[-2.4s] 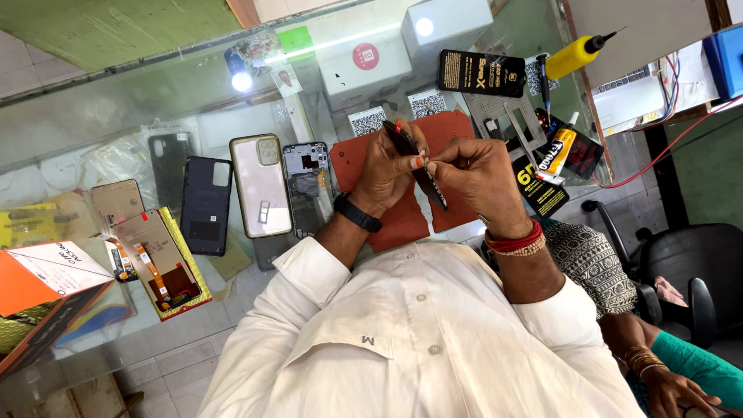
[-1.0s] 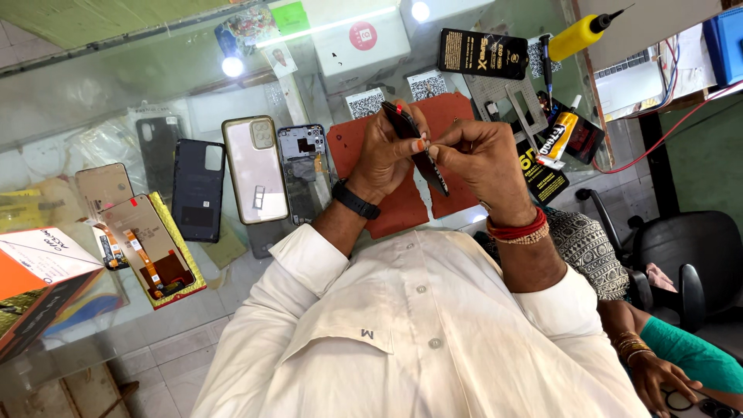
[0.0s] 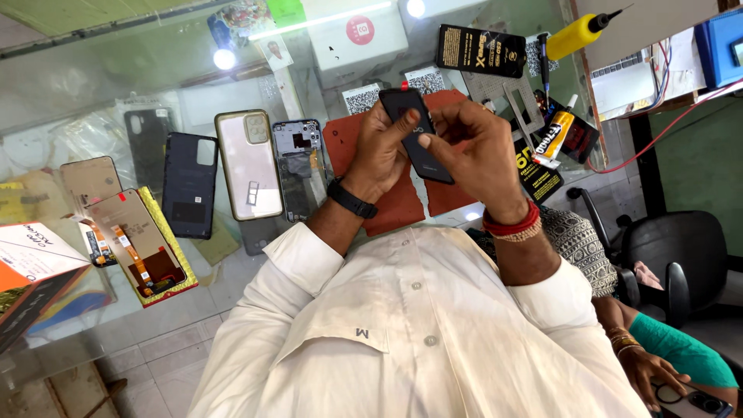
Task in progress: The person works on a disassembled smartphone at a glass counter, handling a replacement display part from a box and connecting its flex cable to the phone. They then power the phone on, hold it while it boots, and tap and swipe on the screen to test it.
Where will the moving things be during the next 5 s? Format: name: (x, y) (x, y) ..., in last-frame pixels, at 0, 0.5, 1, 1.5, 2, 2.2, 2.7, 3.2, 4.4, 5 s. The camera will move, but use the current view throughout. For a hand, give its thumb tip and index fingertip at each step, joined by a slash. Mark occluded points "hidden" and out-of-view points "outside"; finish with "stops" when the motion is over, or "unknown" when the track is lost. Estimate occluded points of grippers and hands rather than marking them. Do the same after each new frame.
black Oppo smartphone with red pull tab: (417, 135) (423, 132) (416, 129) (412, 131) (415, 129) (413, 129) (391, 111) (394, 110) (384, 109) (380, 111)
left hand: (412, 111)/(411, 101) (404, 106)/(418, 95) (379, 109)/(426, 109) (372, 111)/(435, 130) (381, 113)/(437, 126) (380, 112)/(435, 124) (357, 100)/(415, 111) (363, 101)/(415, 112) (369, 117)/(400, 106) (364, 115)/(392, 102)
right hand: (425, 139)/(435, 120) (439, 123)/(438, 114) (436, 116)/(434, 110) (433, 119)/(430, 117) (437, 116)/(435, 112) (431, 114)/(428, 109) (392, 182)/(393, 166) (393, 166)/(398, 163) (398, 166)/(406, 165) (405, 169)/(410, 168)

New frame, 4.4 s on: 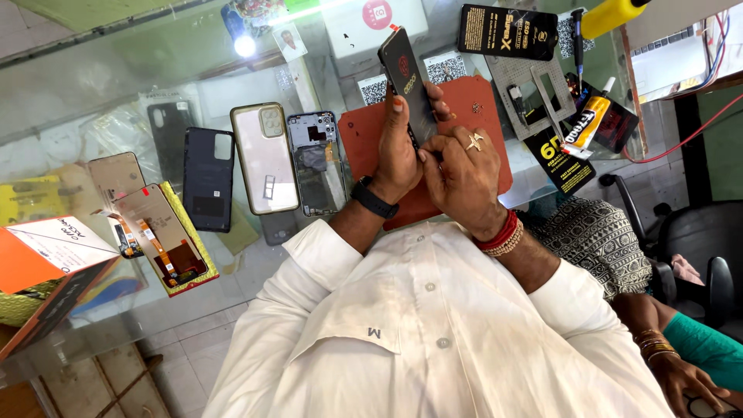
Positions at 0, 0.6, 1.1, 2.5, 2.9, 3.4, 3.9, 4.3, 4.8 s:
black Oppo smartphone with red pull tab: (409, 91) (404, 92) (405, 92) (405, 94) (402, 94) (398, 93) (406, 96) (412, 104) (420, 110)
left hand: (392, 99)/(425, 87) (388, 97)/(417, 83) (404, 101)/(406, 60) (397, 103)/(408, 66) (388, 101)/(411, 78) (372, 97)/(422, 83) (368, 94)/(437, 90) (370, 94)/(444, 98) (375, 98)/(453, 106)
right hand: (423, 150)/(431, 149) (430, 153)/(435, 153) (430, 151)/(432, 147) (442, 150)/(444, 150) (428, 156)/(434, 149) (441, 157)/(449, 157) (496, 174)/(493, 195) (459, 216)/(453, 204) (435, 209)/(441, 180)

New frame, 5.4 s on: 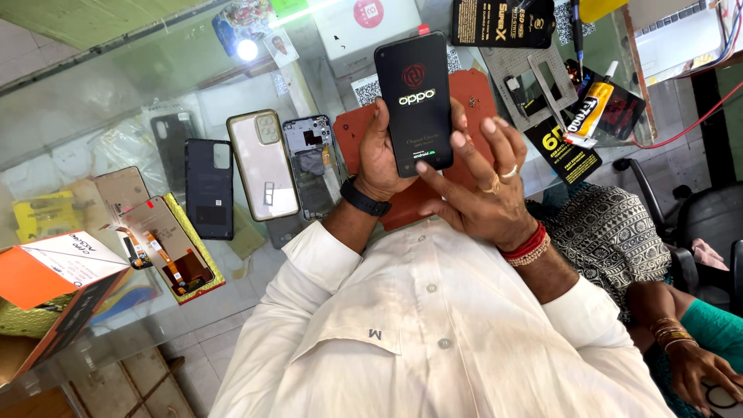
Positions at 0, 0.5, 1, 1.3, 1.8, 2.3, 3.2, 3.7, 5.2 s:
black Oppo smartphone with red pull tab: (416, 106) (410, 102) (406, 102) (411, 103) (411, 111) (421, 117) (421, 122) (412, 112) (404, 105)
left hand: (370, 97)/(448, 109) (368, 87)/(441, 93) (368, 89)/(432, 89) (373, 93)/(445, 103) (368, 102)/(445, 108) (379, 112)/(454, 119) (381, 114)/(457, 126) (375, 101)/(440, 110) (375, 96)/(427, 100)
right hand: (417, 210)/(419, 169) (453, 177)/(482, 181) (470, 164)/(485, 170) (466, 161)/(479, 169) (466, 159)/(479, 169) (466, 155)/(479, 165) (473, 154)/(474, 150) (470, 158)/(471, 157) (506, 144)/(505, 134)

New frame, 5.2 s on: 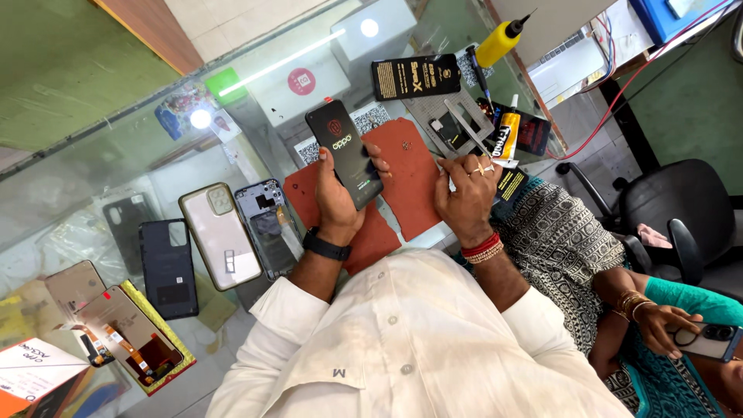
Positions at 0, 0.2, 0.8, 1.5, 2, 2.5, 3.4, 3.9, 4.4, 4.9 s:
right hand: (443, 172)/(440, 163) (440, 168)/(440, 164) (475, 146)/(484, 144) (486, 126)/(496, 129) (397, 171)/(412, 129) (396, 185)/(404, 148) (403, 187)/(413, 151) (404, 177)/(421, 138) (401, 184)/(411, 151) (401, 183)/(409, 148)

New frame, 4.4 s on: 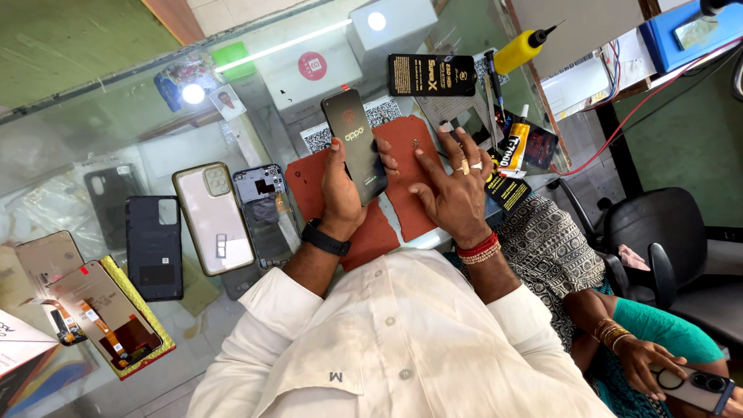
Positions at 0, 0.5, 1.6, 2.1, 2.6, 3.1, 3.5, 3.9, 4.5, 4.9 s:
black Oppo smartphone with red pull tab: (354, 145) (355, 145) (319, 133) (327, 135) (340, 155) (338, 155) (342, 150) (342, 149) (367, 162) (398, 181)
left hand: (328, 138)/(377, 140) (328, 138)/(376, 139) (286, 133)/(344, 124) (297, 131)/(353, 127) (304, 139)/(350, 136) (302, 136)/(350, 135) (308, 136)/(355, 134) (310, 138)/(358, 137) (327, 159)/(398, 168) (357, 175)/(419, 185)
right hand: (406, 185)/(418, 153) (406, 184)/(417, 149) (389, 225)/(397, 179) (390, 245)/(391, 202) (383, 261)/(377, 239) (385, 273)/(381, 255) (380, 278)/(392, 258) (379, 276)/(404, 257) (407, 210)/(410, 208) (395, 220)/(388, 197)

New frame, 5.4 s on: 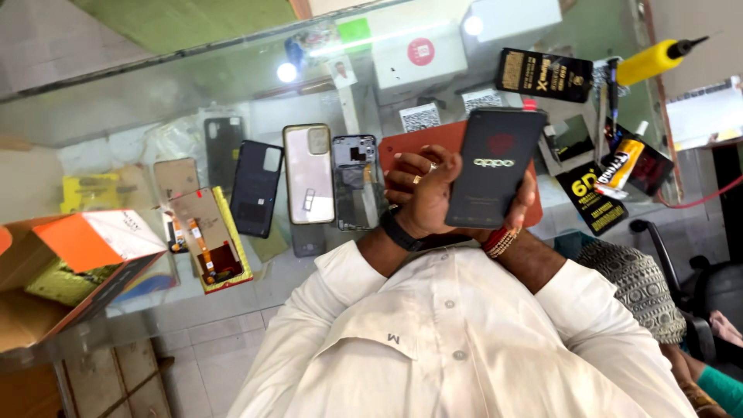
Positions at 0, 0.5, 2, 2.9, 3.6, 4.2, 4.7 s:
black Oppo smartphone with red pull tab: (493, 167) (481, 156) (442, 130) (442, 130) (450, 133) (449, 133) (457, 138)
blue-edged smartphone with ring on its case: outside outside outside (620, 226) (670, 174) (645, 171) (640, 167)
left hand: (403, 150)/(386, 143) (431, 138)/(490, 136) (419, 120)/(464, 133) (418, 120)/(464, 128) (419, 120)/(477, 134) (413, 124)/(477, 136) (418, 123)/(485, 133)
right hand: (524, 233)/(536, 209) (470, 175)/(412, 142) (509, 197)/(516, 192) (591, 227)/(673, 208) (644, 175)/(688, 172) (615, 164)/(659, 160) (648, 162)/(673, 168)

